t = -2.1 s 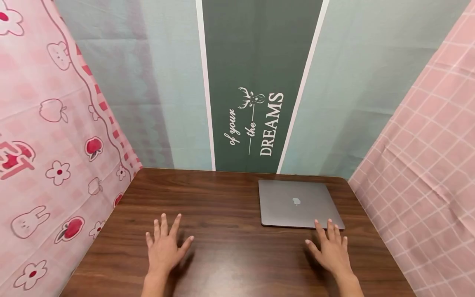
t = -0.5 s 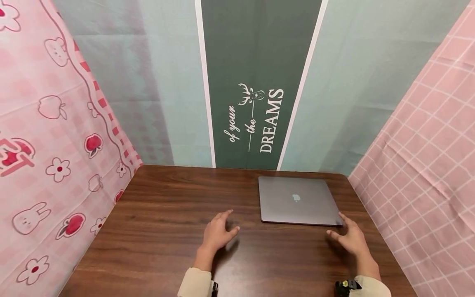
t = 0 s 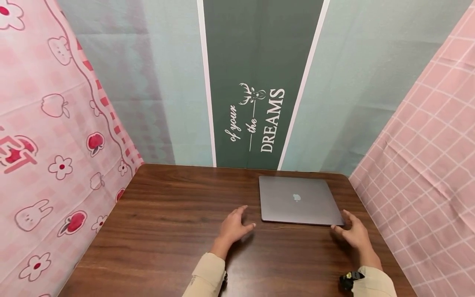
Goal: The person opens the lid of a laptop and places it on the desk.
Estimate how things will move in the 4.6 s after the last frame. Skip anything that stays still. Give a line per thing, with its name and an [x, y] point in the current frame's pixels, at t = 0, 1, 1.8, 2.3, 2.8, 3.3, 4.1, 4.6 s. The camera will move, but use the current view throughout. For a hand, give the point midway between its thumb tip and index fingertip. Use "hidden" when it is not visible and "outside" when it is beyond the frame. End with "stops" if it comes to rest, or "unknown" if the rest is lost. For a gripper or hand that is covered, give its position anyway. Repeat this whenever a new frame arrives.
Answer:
left hand: [255, 217] [268, 218] [270, 217] [272, 212] [272, 210] [272, 211] [274, 210] [267, 211]

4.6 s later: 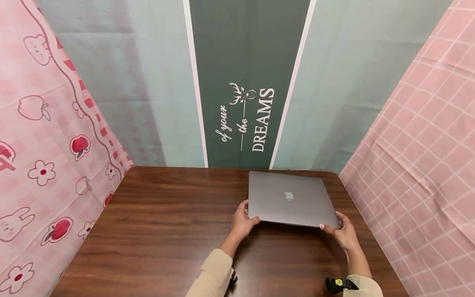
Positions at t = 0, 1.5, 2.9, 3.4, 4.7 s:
gray MacBook laptop: [290, 198] [252, 206] [238, 213] stops
left hand: [259, 211] [216, 223] [204, 230] [203, 233] [205, 236]
right hand: [337, 221] [296, 227] [281, 232] [283, 233] [285, 238]

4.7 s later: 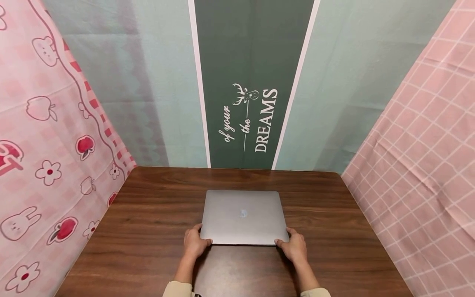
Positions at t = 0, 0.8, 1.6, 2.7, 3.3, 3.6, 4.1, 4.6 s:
right hand: [289, 238] [282, 233] [268, 232] [245, 239] stops

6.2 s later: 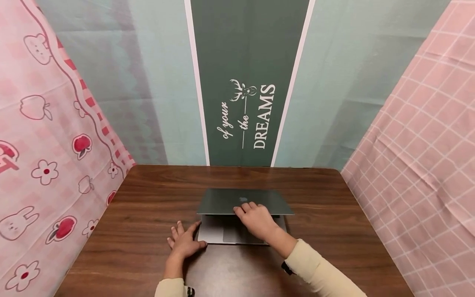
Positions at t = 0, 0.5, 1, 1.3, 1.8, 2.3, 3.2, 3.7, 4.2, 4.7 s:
gray MacBook laptop: [244, 214] [244, 213] [244, 212] [243, 210] [244, 207] [244, 203] [245, 198] [244, 196] stops
right hand: [243, 213] [247, 196] [248, 186] [248, 182] [248, 172] [246, 163] [244, 153] [245, 147] stops

